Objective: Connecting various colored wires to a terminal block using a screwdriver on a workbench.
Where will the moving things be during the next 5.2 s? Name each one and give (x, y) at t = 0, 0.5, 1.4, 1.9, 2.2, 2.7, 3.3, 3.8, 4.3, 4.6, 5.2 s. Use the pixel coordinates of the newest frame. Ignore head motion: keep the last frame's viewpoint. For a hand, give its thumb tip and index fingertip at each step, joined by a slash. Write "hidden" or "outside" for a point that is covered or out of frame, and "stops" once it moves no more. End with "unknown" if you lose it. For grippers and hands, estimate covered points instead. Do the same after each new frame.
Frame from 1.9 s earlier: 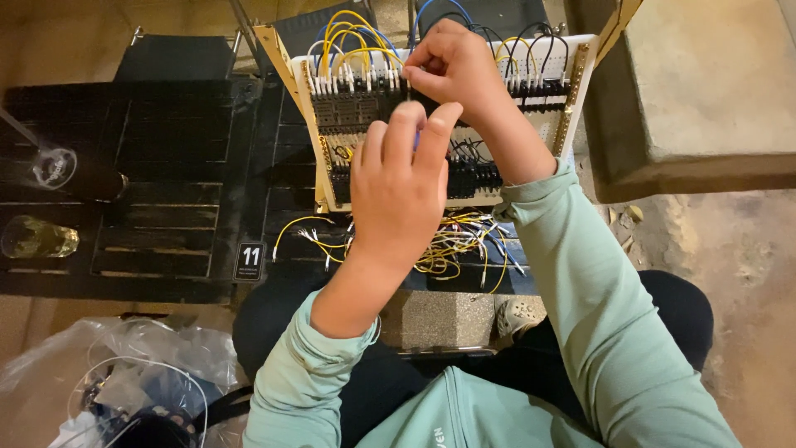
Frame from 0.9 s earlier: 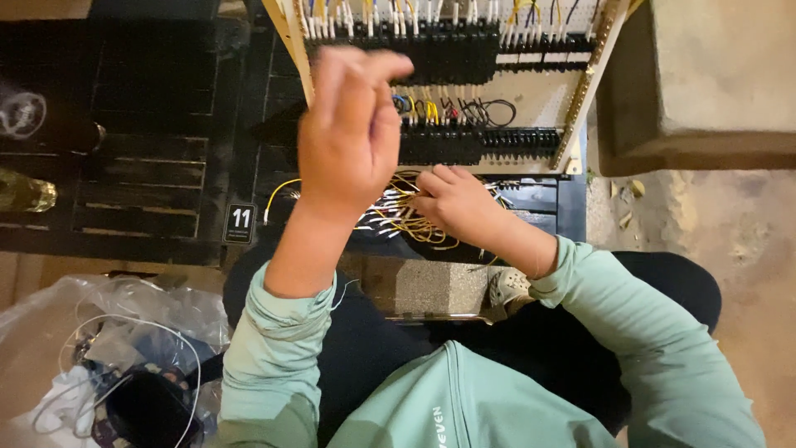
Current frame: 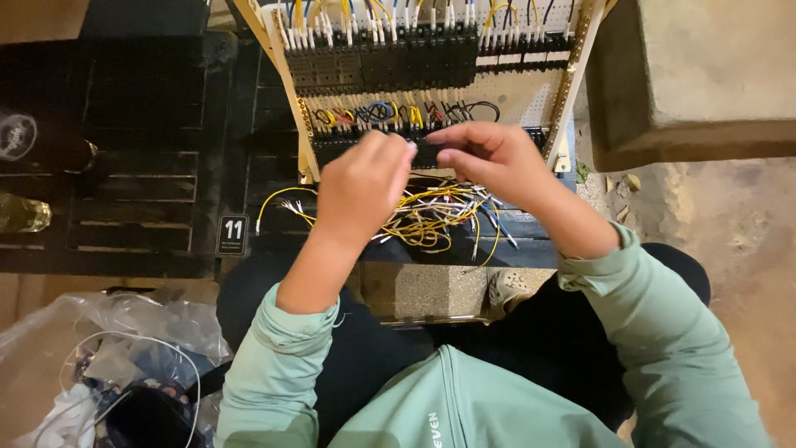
orange and blue screwdriver: hidden (346, 153) (354, 162) (421, 201) (382, 176) (399, 182) (434, 207) (415, 220) (397, 214) (427, 216) (407, 221)
black wire with white ends: (420, 139) (430, 68) (420, 67) (483, 96) (439, 99) (448, 81) (536, 112) (443, 89) (429, 88) (450, 102) (435, 97)
left hand: (408, 152)/(402, 153) (359, 123)/(355, 141) (378, 127)/(376, 135) (446, 185)/(436, 196) (416, 148)/(410, 163) (441, 160)/(436, 176) (467, 198)/(469, 208) (445, 168)/(444, 179) (412, 155)/(413, 170) (465, 195)/(462, 206) (435, 179)/(433, 189)
right hand: (446, 160)/(435, 141) (509, 110)/(490, 116) (449, 154)/(447, 147) (520, 94)/(526, 83) (453, 185)/(452, 178) (466, 156)/(471, 144) (563, 95)/(571, 101) (478, 148)/(484, 137) (453, 185)/(454, 175) (493, 141)/(500, 133) (472, 169)/(476, 163)

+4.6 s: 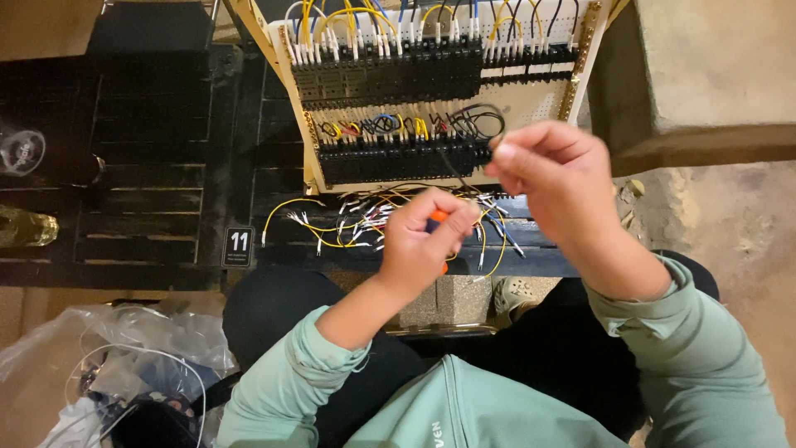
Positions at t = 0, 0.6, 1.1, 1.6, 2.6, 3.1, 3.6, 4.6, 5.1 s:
orange and blue screwdriver: (435, 228) (416, 233) (409, 217) (422, 217) (402, 211) (418, 208) (363, 172) (321, 126) (283, 121)
black wire with white ends: (458, 115) (443, 111) (468, 101) (467, 99) (465, 86) (535, 116) (496, 104) outside outside
left hand: (474, 207)/(470, 217) (443, 191)/(442, 201) (450, 192)/(445, 197) (462, 194)/(452, 203) (440, 181)/(441, 181) (446, 182)/(446, 162) (366, 170)/(365, 112) (318, 139)/(340, 110) (291, 137)/(272, 98)
right hand: (501, 153)/(508, 144) (481, 181)/(484, 175) (478, 179)/(481, 179) (476, 182)/(479, 187) (475, 182)/(483, 176) (469, 181)/(478, 174) (455, 155)/(461, 143) (320, 32)/(337, 39) (322, 38)/(337, 42)

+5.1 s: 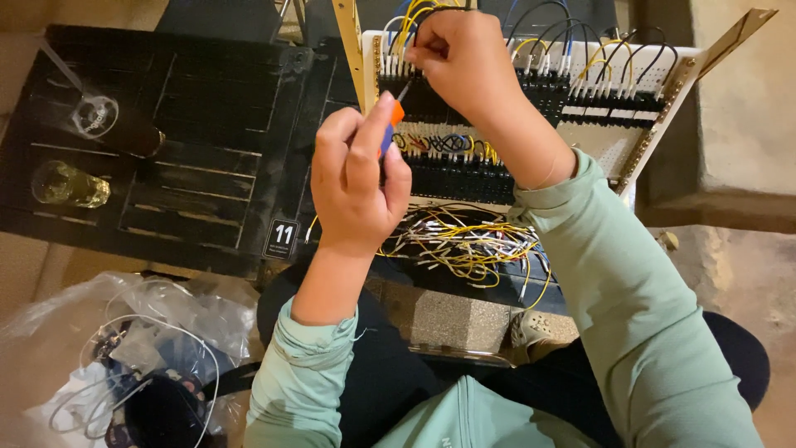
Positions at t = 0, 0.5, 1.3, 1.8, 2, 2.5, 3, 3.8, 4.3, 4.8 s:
orange and blue screwdriver: (388, 129) (396, 124) (387, 138) (386, 132) (391, 128) (394, 114) (399, 112) (397, 113) (461, 108) (493, 113)
black wire with white ends: (442, 7) (444, 1) (451, 6) (452, 5) (451, 5) (458, 4) (457, 4) outside (462, 0) (477, 3)
left hand: (390, 146)/(384, 106) (408, 144)/(403, 115) (393, 155)/(383, 113) (420, 149)/(376, 105) (394, 143)/(421, 120) (416, 135)/(378, 49) (399, 112)/(388, 67) (410, 123)/(394, 68) (478, 112)/(460, 94) (505, 117)/(494, 99)
right hand: (412, 53)/(426, 59) (408, 48)/(425, 55) (411, 58)/(419, 63) (413, 57)/(420, 63) (412, 58)/(421, 65) (412, 59)/(419, 61) (409, 60)/(419, 63) (489, 28)/(493, 19) (502, 58)/(502, 53) (508, 58)/(519, 58)

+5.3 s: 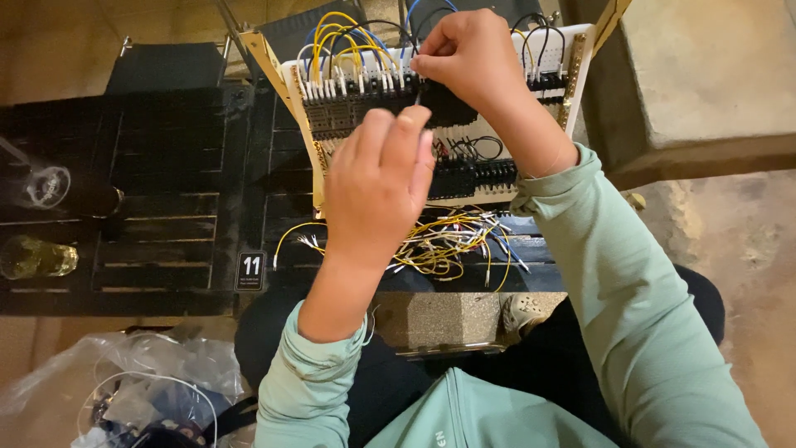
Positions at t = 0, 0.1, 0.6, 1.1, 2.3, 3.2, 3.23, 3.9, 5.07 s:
orange and blue screwdriver: (420, 127) (411, 130) (420, 130) (429, 143) (414, 132) (416, 138) (419, 141) (435, 116) (434, 124)
left hand: (426, 134)/(422, 118) (428, 127)/(412, 116) (428, 144)/(418, 100) (426, 162)/(442, 105) (416, 154)/(392, 81) (419, 149)/(411, 116) (423, 153)/(414, 114) (446, 133)/(469, 98) (461, 111)/(436, 104)
right hand: (414, 63)/(425, 63) (414, 63)/(425, 63) (413, 66)/(425, 64) (414, 65)/(422, 65) (411, 70)/(421, 65) (415, 73)/(426, 71) (415, 73)/(426, 71) (417, 67)/(422, 75) (427, 78)/(437, 66)

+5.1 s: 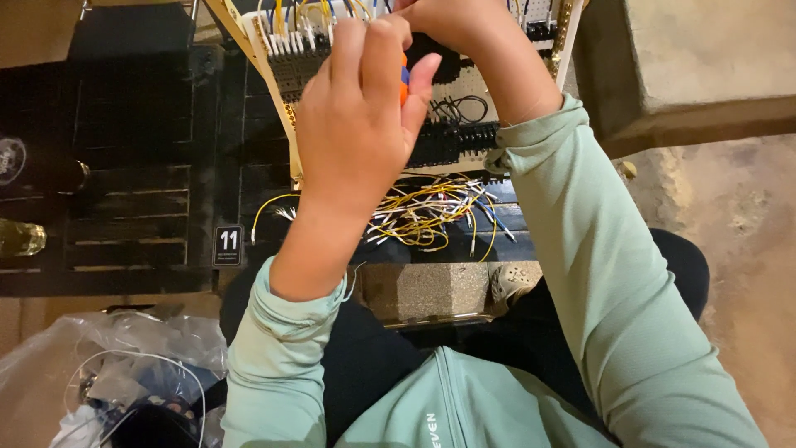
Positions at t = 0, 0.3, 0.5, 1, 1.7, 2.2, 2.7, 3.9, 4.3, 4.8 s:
orange and blue screwdriver: (404, 75) (401, 58) (399, 49) (416, 58) (404, 78) (369, 134) hidden (405, 178) (383, 162) (412, 225)
black wire with white ends: hidden hidden hidden hidden hidden (433, 140) (465, 91) (466, 94) (441, 77) (449, 97)
left hand: (435, 59)/(405, 50) (423, 66)/(455, 26) (429, 59)/(449, 20) (439, 75)/(462, 27) (409, 125)/(409, 146) (408, 155)/(409, 120) (399, 145)/(414, 144) (438, 173)/(443, 168) (411, 140)/(416, 140) (455, 178)/(463, 180)

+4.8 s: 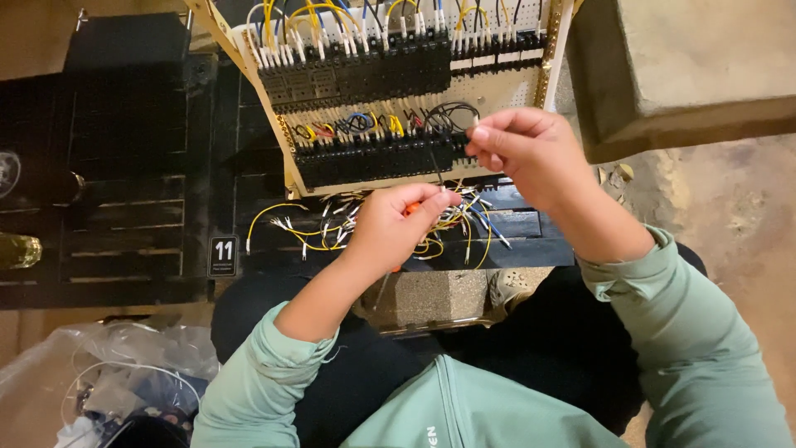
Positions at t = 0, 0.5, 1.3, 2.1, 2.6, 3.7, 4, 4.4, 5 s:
orange and blue screwdriver: (403, 239) (403, 263) (408, 204) (175, 134) (212, 101) (267, 137) (258, 128) (252, 134) (251, 133)
black wire with white ends: (438, 111) (434, 122) (467, 140) outside outside (301, 10) (298, 3) outside outside
left hand: (445, 192)/(453, 193) (452, 210)/(462, 218) (434, 192)/(435, 200) (161, 120)/(73, 93) (231, 102)/(188, 71) (287, 131)/(254, 112) (273, 137)/(248, 103) (266, 142)/(231, 114) (270, 141)/(246, 110)
right hand: (472, 139)/(474, 136) (477, 140)/(476, 144) (437, 172)/(437, 164) (286, 31)/(299, 24) (287, 33)/(299, 29) (285, 44)/(292, 43) (286, 47)/(290, 37) (286, 47)/(295, 41) (288, 48)/(297, 41)

